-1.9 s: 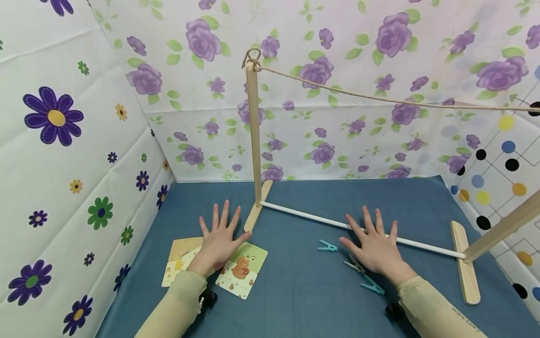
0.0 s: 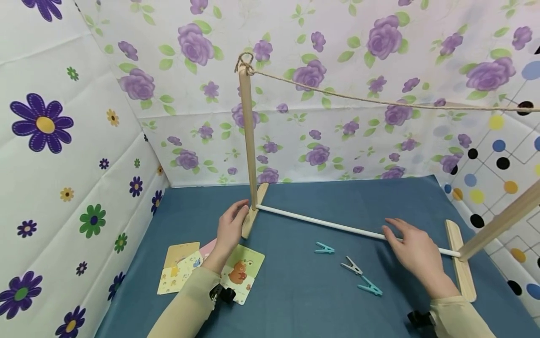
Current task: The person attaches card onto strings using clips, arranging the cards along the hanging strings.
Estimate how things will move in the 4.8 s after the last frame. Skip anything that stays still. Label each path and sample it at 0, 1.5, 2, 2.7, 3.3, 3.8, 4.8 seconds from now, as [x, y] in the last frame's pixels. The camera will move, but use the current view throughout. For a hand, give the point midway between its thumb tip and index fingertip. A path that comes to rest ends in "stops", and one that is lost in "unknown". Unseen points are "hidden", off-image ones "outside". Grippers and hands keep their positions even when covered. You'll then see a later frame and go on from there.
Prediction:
left hand: [245, 202] [247, 193] [251, 189] [251, 185] [252, 176] [253, 180] [250, 181]
right hand: [377, 222] [426, 224] [450, 224] [491, 240] [480, 225] [469, 231] [466, 231]

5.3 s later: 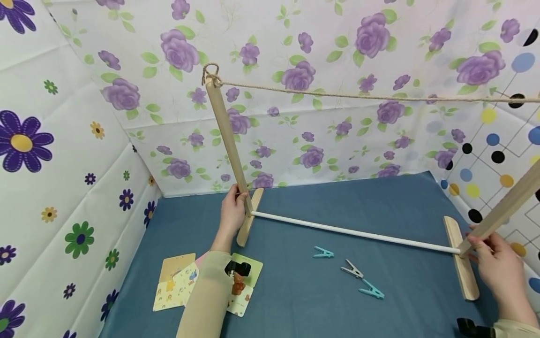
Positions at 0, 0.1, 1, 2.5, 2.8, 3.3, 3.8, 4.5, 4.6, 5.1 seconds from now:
wooden rack with string and white crossbar: [350, 232] [350, 231] [343, 229] [325, 220] [321, 218] [318, 215] stops
left hand: [244, 187] [244, 187] [238, 189] [220, 194] [215, 194] stops
right hand: [465, 227] [464, 227] [448, 222] [416, 200] [409, 195] [404, 192] [403, 192] [402, 189] [401, 192] [399, 196]

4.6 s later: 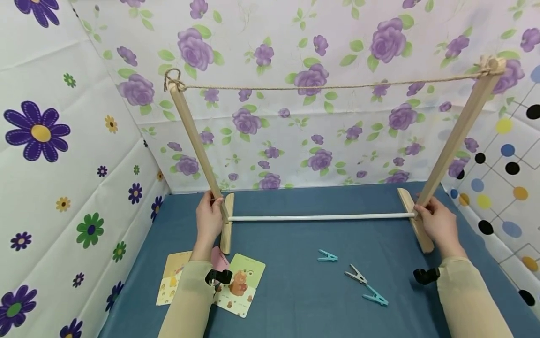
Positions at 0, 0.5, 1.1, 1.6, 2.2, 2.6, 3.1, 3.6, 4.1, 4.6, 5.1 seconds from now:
left hand: [219, 192] [220, 192] [219, 193] [220, 193] [219, 194] [215, 205] [227, 227] [240, 243] [246, 261] [247, 270] [247, 271]
right hand: [410, 199] [407, 203] [407, 204] [408, 207] [411, 207] [408, 214] [388, 229] [374, 241] [367, 257] [360, 278] [360, 286]

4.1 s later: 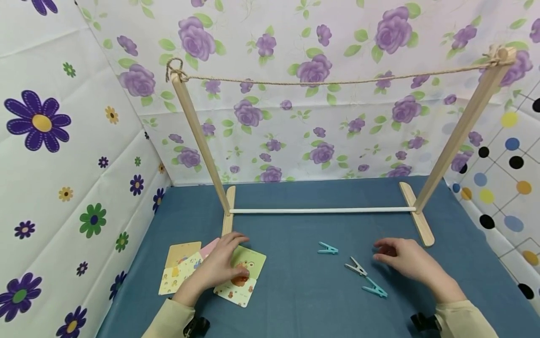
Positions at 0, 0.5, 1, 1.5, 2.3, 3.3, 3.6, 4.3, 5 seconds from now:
green card with bear picture: [242, 276] [242, 276] [242, 276] [242, 276] [242, 276] [243, 273] [244, 273] [251, 263] [248, 261]
teal clothespin: [375, 289] [375, 289] [375, 289] [376, 288] [375, 286] [376, 276] [377, 273] [374, 256] [372, 246]
left hand: [248, 252] [248, 261] [248, 263] [248, 265] [248, 265] [249, 261] [250, 260] [252, 242] [245, 231]
right hand: [367, 250] [360, 270] [360, 278] [360, 282] [361, 281] [365, 276] [364, 272] [361, 252] [360, 242]

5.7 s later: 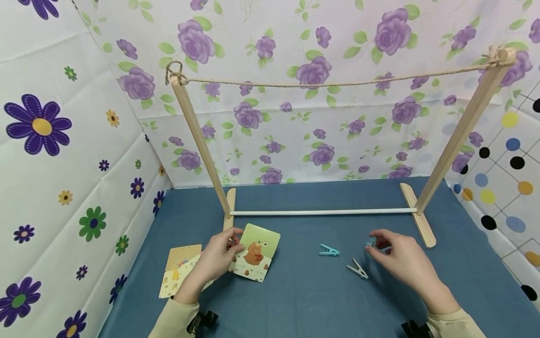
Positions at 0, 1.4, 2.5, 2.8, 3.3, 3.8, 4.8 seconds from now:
green card with bear picture: [255, 253] [260, 245] [261, 243] [261, 242] [261, 240] stops
teal clothespin: [371, 245] [363, 242] [363, 224] [361, 219] [359, 214] [356, 211] [354, 206]
right hand: [361, 240] [357, 238] [362, 223] [360, 217] [359, 212] [357, 209] [356, 204]

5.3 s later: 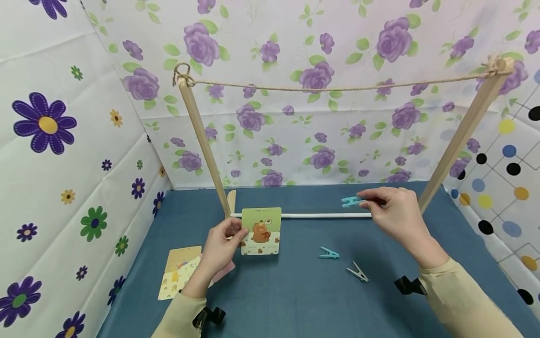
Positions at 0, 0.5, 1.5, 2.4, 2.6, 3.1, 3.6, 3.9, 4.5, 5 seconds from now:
green card with bear picture: [261, 231] [259, 224] [257, 202] [262, 176] [263, 171] [262, 164] [257, 147] [257, 140] [254, 132] [252, 127]
teal clothespin: [353, 201] [350, 194] [345, 173] [341, 143] [337, 137] [329, 109] [309, 90] [297, 87] [283, 80] [275, 80]
left hand: [245, 228] [243, 220] [240, 201] [245, 176] [246, 170] [244, 162] [240, 148] [239, 141] [236, 132] [234, 126]
right hand: [356, 199] [353, 189] [349, 168] [345, 136] [342, 129] [336, 102] [319, 84] [307, 81] [294, 76] [286, 76]

